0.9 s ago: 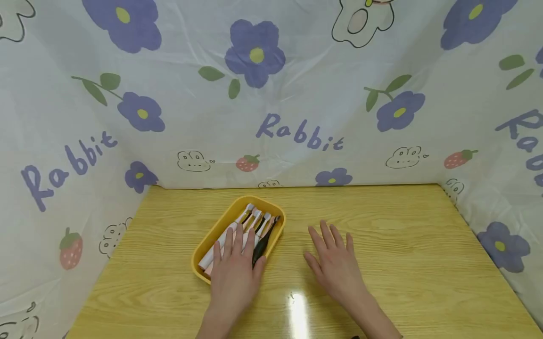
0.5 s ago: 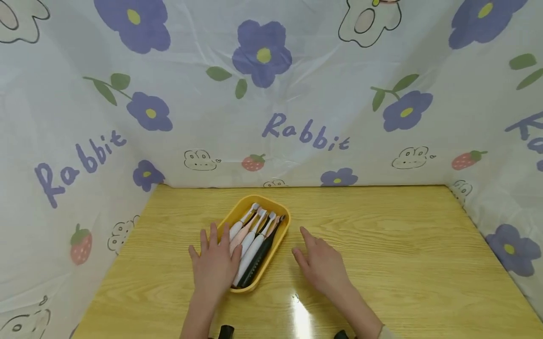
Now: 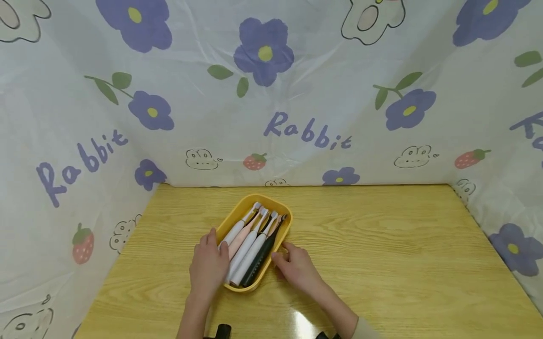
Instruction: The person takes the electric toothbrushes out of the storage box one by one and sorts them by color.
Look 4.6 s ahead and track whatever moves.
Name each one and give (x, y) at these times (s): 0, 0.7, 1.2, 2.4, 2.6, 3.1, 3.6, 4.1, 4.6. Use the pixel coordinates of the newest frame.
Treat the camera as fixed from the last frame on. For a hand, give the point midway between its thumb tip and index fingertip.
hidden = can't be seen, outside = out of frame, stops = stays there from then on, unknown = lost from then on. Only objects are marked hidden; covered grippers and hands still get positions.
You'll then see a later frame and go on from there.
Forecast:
yellow plastic storage box: (251, 243) (264, 249) (280, 253) (291, 255) stops
white electric toothbrush: (254, 250) (271, 257) (290, 259) (302, 277) (301, 273) (299, 261) (295, 258) (297, 257) (307, 249)
white electric toothbrush: (244, 249) (260, 256) (279, 261) (290, 265) stops
pink electric toothbrush: (238, 241) (251, 253) (269, 260) (281, 263) stops
left hand: (213, 234) (224, 247) (240, 256) (250, 256) stops
right hand: (270, 244) (284, 243) (302, 244) (282, 224) (283, 220) (287, 212) (280, 222) (284, 243) (296, 241)

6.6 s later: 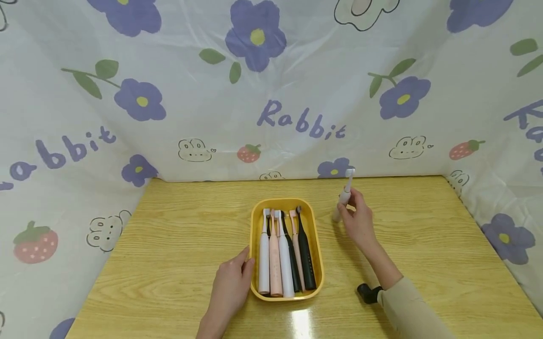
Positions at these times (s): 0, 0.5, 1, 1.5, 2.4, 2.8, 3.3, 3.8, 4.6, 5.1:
white electric toothbrush: (284, 258) (284, 258) (284, 258) (284, 258) (286, 253) (286, 250) (291, 250) (291, 249) (322, 220) (356, 209)
right hand: (334, 195) (351, 189) (307, 196) (287, 210) (282, 213) (279, 219) (282, 228) (282, 237) (310, 216) (343, 205)

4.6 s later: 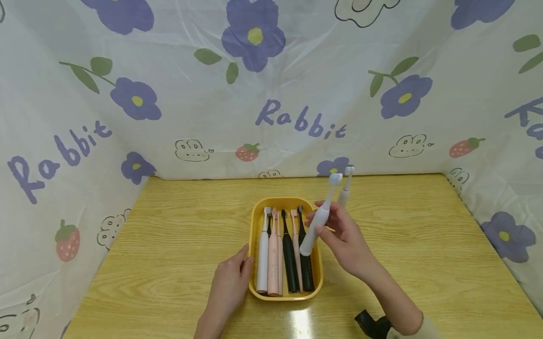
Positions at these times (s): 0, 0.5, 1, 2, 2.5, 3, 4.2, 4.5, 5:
white electric toothbrush: (319, 219) (355, 209) (361, 205) (353, 202) stops
right hand: (307, 214) (341, 205) (350, 199) (343, 198) (345, 197) (353, 192) (275, 219) (274, 219) (270, 222)

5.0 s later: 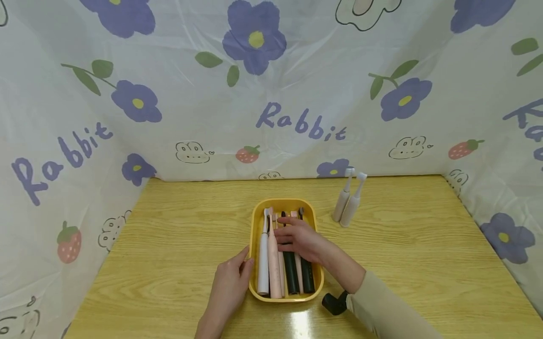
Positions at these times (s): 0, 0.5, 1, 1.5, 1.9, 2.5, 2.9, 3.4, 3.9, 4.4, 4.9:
pink electric toothbrush: (273, 257) (275, 255) (278, 252) (296, 233) (331, 217) (405, 193) (419, 194) (413, 199) (401, 199) stops
right hand: (270, 223) (265, 237) (268, 237) (285, 221) (319, 210) (389, 187) (403, 188) (402, 191) (391, 193) stops

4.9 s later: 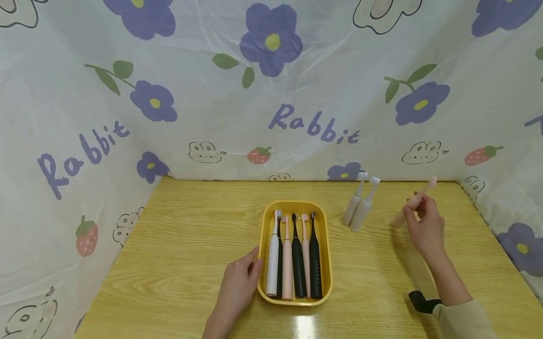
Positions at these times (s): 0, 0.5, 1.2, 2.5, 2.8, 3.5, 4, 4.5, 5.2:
right hand: (401, 198) (426, 193) (356, 200) (276, 223) (276, 221) (281, 220) (277, 224) (278, 239) (283, 245)

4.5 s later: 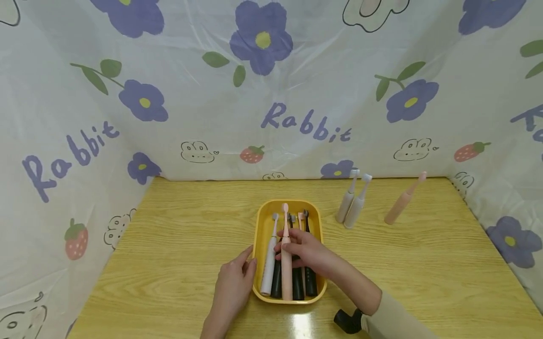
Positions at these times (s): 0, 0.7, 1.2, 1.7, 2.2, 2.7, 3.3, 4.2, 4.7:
pink electric toothbrush: (287, 255) (290, 254) (305, 237) (366, 219) (391, 222) (416, 217) (417, 209) (414, 207) (413, 207)
right hand: (272, 238) (277, 244) (294, 227) (350, 212) (375, 216) (405, 208) (406, 201) (404, 198) (429, 194)

